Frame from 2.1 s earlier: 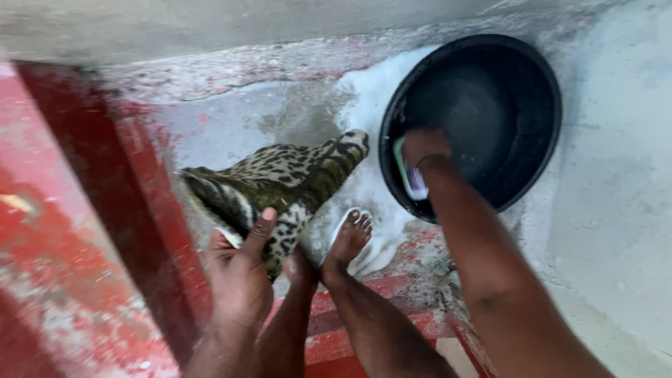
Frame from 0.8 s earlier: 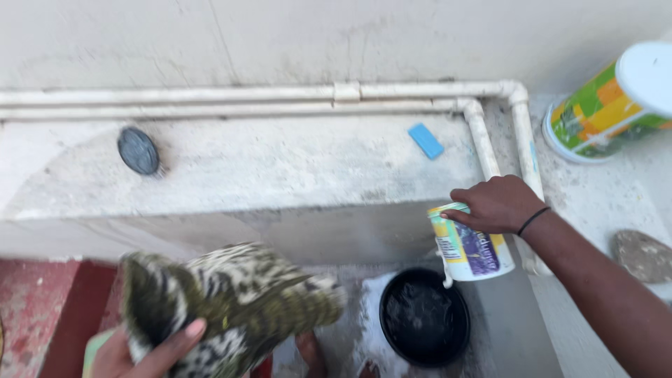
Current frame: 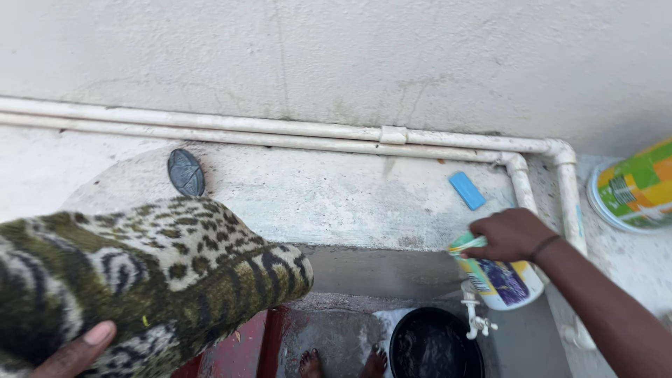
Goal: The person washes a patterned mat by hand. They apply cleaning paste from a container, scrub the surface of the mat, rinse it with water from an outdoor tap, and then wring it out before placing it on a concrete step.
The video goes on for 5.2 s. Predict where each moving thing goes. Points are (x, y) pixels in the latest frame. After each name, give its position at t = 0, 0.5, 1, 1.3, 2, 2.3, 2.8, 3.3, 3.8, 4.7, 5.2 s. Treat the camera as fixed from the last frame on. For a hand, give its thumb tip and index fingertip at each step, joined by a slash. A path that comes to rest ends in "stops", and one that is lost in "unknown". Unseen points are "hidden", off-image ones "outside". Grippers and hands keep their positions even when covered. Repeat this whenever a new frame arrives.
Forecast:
animal-print mat with black backing: (152, 286) (150, 305) (139, 303) (144, 311) (217, 266) (288, 238) (311, 214) (326, 211) (329, 211) hidden hidden
small plastic paint tub with green interior: (498, 273) (434, 245) (510, 275) (498, 250) outside outside outside outside outside (456, 365) (473, 373)
left hand: (120, 325)/(110, 297) (113, 332)/(102, 310) (105, 337)/(95, 319) (101, 331)/(94, 314) (172, 282)/(166, 263) (255, 234)/(249, 211) (277, 259)/(279, 246) (324, 242)/(310, 240) (321, 266)/(301, 263) (397, 372)/(395, 367) (378, 367)/(377, 358)
right hand: (463, 256)/(479, 241) (422, 241)/(437, 229) (471, 255)/(483, 246) (455, 238)/(469, 220) (519, 351)/(537, 344) outside outside outside outside outside/(459, 370) (447, 360)/(448, 355)

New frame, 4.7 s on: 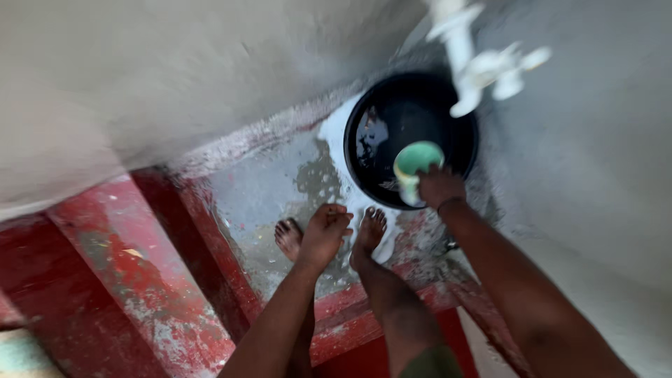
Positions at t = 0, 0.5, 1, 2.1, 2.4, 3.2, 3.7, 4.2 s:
small plastic paint tub with green interior: (418, 172) (442, 169) (392, 136) (74, 72) outside outside outside outside
left hand: (346, 216)/(345, 210) (326, 219)/(323, 210) (323, 231)/(323, 223) outside/(35, 69) outside outside outside outside
right hand: (423, 186)/(422, 176) (412, 170)/(413, 164) (394, 161)/(401, 154) outside (71, 15)/(62, 0) outside outside (18, 131)/(38, 83)

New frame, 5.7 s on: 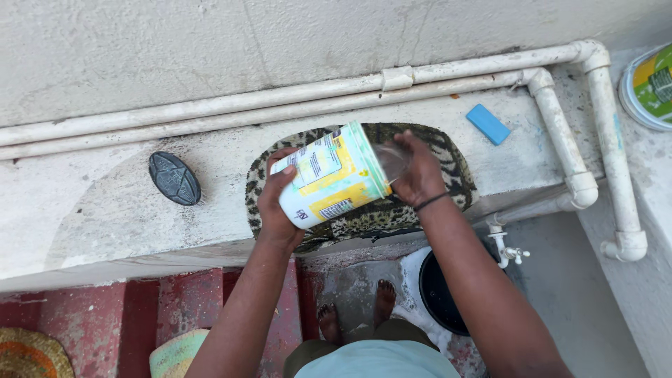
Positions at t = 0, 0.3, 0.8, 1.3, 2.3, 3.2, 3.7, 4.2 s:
small plastic paint tub with green interior: (331, 175) (279, 175) (174, 217) (241, 217) (257, 228) (257, 223) (280, 221) (346, 211)
left hand: (285, 171)/(294, 152) (214, 183)/(263, 155) (116, 250)/(164, 192) (179, 233)/(197, 199) (215, 239)/(211, 215) (203, 242)/(241, 209) (224, 230)/(250, 202) (301, 210)/(322, 200)
right hand: (413, 128)/(401, 136) (365, 120)/(359, 134) (295, 175)/(292, 187) (320, 167)/(317, 176) (314, 164)/(311, 178) (461, 155)/(462, 164) (392, 158)/(389, 166) (376, 142)/(367, 141)

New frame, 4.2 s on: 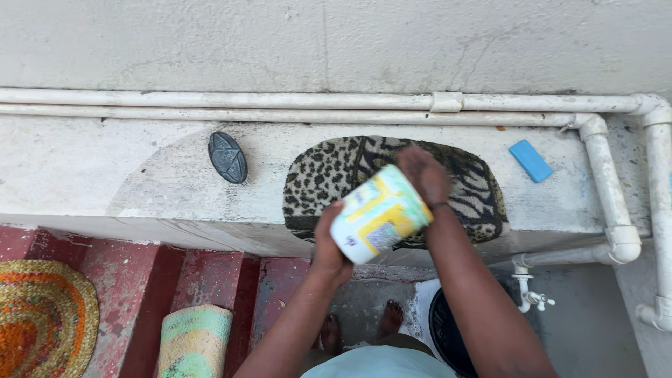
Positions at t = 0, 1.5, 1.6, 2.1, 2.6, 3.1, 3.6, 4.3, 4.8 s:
small plastic paint tub with green interior: (380, 214) (466, 200) (464, 171) (213, 247) (198, 240) (163, 202) (168, 163) (176, 163) (176, 163)
left hand: (339, 204)/(358, 200) (453, 189)/(416, 163) (466, 178)/(423, 144) (190, 251)/(175, 243) (156, 261)/(178, 239) (157, 244)/(183, 210) (215, 189)/(153, 177) (323, 156)/(320, 136) (326, 160)/(332, 135)
right hand: (418, 157)/(409, 156) (452, 164)/(438, 161) (450, 155)/(436, 148) (428, 162)/(452, 154) (369, 197)/(383, 164) (305, 210)/(320, 174) (394, 222)/(425, 185) (441, 165)/(460, 147) (462, 173)/(452, 173)

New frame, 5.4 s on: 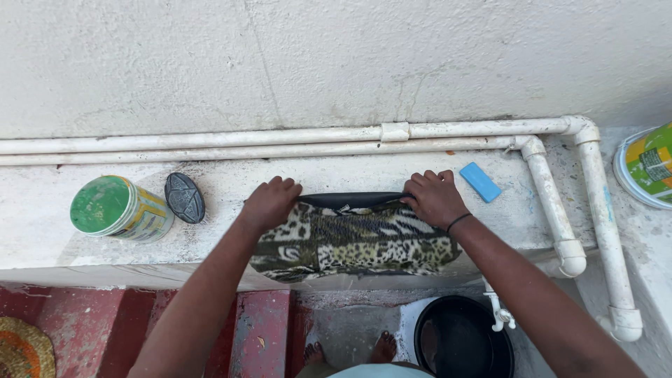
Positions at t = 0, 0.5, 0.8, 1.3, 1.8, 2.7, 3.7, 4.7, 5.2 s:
animal-print mat with black backing: (354, 231) (353, 229) (352, 214) (354, 220) (358, 242) (356, 249) (350, 243) (331, 191) (339, 223)
left hand: (292, 205)/(297, 195) (294, 220)/(297, 207) (298, 219)/(308, 201) (298, 231)/(300, 205) (305, 257)/(309, 228) (316, 269)/(308, 241) (298, 257)/(291, 246) (316, 192)/(317, 204) (330, 190)/(338, 200)
right hand: (405, 202)/(409, 198) (405, 221)/(407, 201) (406, 213)/(404, 201) (406, 225)/(408, 201) (411, 250)/(415, 240) (401, 255)/(402, 240) (407, 254)/(408, 233) (355, 219)/(363, 222) (329, 218)/(336, 215)

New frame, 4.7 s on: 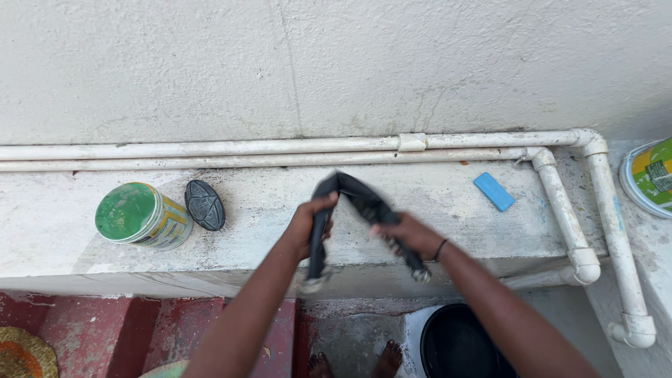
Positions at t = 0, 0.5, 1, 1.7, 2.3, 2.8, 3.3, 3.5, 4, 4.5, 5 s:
animal-print mat with black backing: (352, 200) (360, 230) (364, 228) (358, 232) (353, 231) (344, 238) (337, 243) (337, 241) (331, 240) (321, 226) (326, 227)
left hand: (338, 201)/(336, 213) (351, 199)/(355, 209) (366, 201)/(361, 205) (345, 184)/(340, 187) (366, 194)/(321, 186) (355, 202)/(323, 181) (347, 212)/(321, 186) (352, 206)/(316, 185) (341, 201)/(299, 188) (330, 195)/(303, 174) (340, 184)/(292, 169)
right hand: (373, 226)/(380, 230) (351, 225)/(353, 223) (353, 247)/(360, 227) (358, 261)/(349, 257) (351, 261)/(346, 258) (332, 264)/(338, 257) (325, 267)/(333, 257) (324, 268)/(337, 254) (324, 281)/(336, 264) (317, 257)/(330, 252) (319, 258)/(319, 255)

